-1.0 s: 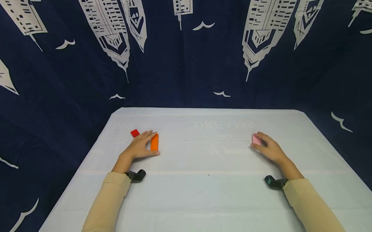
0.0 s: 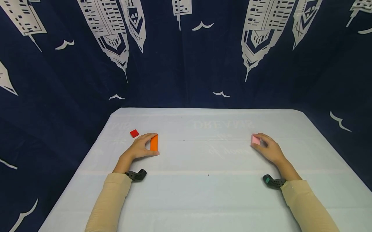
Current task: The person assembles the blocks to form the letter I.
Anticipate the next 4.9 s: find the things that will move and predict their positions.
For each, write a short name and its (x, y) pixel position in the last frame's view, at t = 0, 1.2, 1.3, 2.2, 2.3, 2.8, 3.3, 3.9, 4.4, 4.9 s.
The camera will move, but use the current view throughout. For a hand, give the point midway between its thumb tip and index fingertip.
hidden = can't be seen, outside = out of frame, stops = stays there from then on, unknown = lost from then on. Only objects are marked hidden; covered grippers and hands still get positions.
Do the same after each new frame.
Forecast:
orange rectangular block: (154, 143) (161, 141) (162, 140) (170, 139) (171, 138) (175, 137) (181, 138) (186, 138) (190, 139) (195, 141)
left hand: (162, 143) (169, 141) (170, 140) (178, 139) (179, 139) (183, 138) (188, 138) (193, 139) (198, 139) unknown

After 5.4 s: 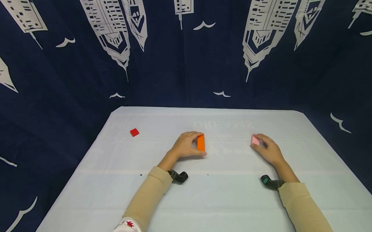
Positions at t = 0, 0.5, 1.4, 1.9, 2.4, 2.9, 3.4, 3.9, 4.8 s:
pink rectangular block: (256, 140) (256, 140) (256, 140) (256, 140) (255, 141) (256, 142) (255, 142) (255, 141) (245, 140)

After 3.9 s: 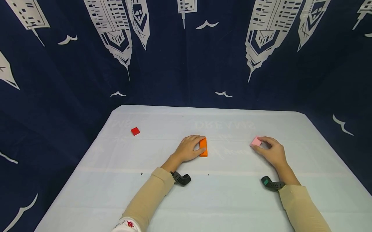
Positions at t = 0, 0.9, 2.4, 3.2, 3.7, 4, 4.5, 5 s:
pink rectangular block: (256, 142) (247, 140) (232, 141) (222, 144) (215, 148) (211, 152) (206, 159) (205, 163)
right hand: (260, 142) (250, 140) (235, 143) (225, 146) (218, 150) (214, 155) (209, 161) (207, 165)

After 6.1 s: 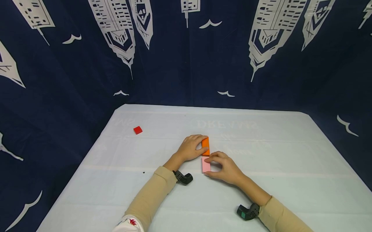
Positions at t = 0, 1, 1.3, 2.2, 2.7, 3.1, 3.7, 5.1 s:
right hand: (209, 167) (209, 165) (210, 162) (210, 149) stops

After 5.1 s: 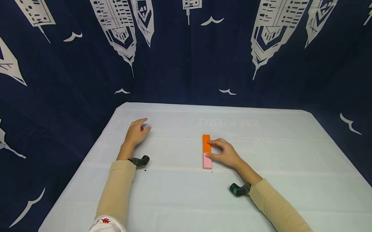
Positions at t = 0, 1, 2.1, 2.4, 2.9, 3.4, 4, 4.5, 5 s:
small red square block: (142, 128) (139, 128) (143, 126) (147, 124) (155, 124) (161, 124) (170, 123) (177, 125) (185, 126)
left hand: (152, 122) (143, 128) (146, 125) (150, 124) (158, 124) (164, 123) (173, 123) (181, 124) (189, 126)

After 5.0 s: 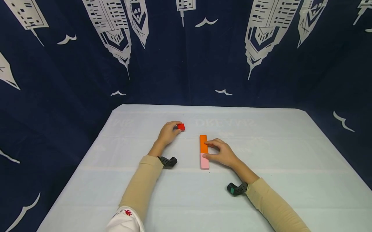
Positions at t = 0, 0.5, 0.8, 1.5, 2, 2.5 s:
small red square block: (181, 127) (189, 128) (195, 129) (201, 129) (202, 130) hidden
left hand: (185, 127) (194, 127) (199, 128) (205, 128) (207, 129) unknown

